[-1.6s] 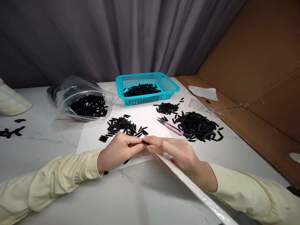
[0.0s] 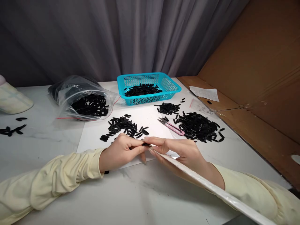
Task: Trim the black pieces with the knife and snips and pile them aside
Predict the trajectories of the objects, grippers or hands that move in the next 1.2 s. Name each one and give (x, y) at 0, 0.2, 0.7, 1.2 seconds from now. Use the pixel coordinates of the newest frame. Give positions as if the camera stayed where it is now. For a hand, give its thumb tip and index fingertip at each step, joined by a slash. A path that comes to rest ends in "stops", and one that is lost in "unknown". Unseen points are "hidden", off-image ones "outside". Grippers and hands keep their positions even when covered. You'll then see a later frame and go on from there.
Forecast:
long white knife: (211, 186) (186, 190) (189, 186) (207, 184)
right hand: (157, 152)/(147, 144) (157, 154)/(148, 155) (158, 153)/(152, 158) (157, 147)/(151, 149)

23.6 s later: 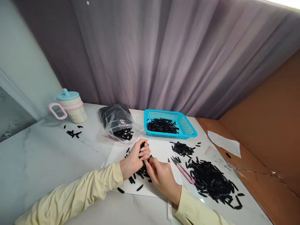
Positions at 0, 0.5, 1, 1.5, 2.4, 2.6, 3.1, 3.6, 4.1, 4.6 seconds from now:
handful of black pieces: (142, 147) (149, 143) (142, 151) (142, 156) (145, 158) (144, 157) (142, 161) stops
left hand: (147, 140)/(143, 145) (155, 137)/(151, 141) (153, 152)/(154, 158) (154, 159)/(154, 163) (158, 163)/(156, 167) (157, 161)/(156, 167) (154, 159)/(157, 162) (154, 158)/(155, 163) (155, 160)/(156, 162) (154, 157)/(156, 160)
right hand: (148, 163)/(149, 167) (149, 158)/(149, 166) (161, 164)/(159, 167) (157, 165)/(157, 161) (155, 168)/(159, 163) (156, 167)/(157, 162) (161, 162)/(159, 160) (159, 164)/(158, 160) (161, 163)/(157, 159) (161, 162)/(158, 156)

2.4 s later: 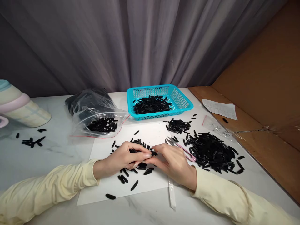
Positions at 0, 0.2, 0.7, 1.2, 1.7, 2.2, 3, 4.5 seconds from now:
handful of black pieces: (134, 152) (132, 151) (131, 156) stops
small black piece: (153, 153) (152, 153) (151, 150) (150, 150) (150, 149) (149, 147) stops
left hand: (151, 154)/(151, 159) (149, 152)/(149, 158) (146, 150)/(151, 152) (146, 149)/(148, 153) (146, 151)/(150, 152) (146, 148)/(149, 149) (145, 147)/(150, 147) (146, 147)/(149, 151)
right hand: (148, 162)/(152, 154) (150, 159)/(150, 153) (155, 152)/(153, 150) (153, 154)/(151, 149) (155, 152)/(150, 149) (155, 151)/(150, 146) (152, 152)/(151, 147) (155, 150)/(151, 147)

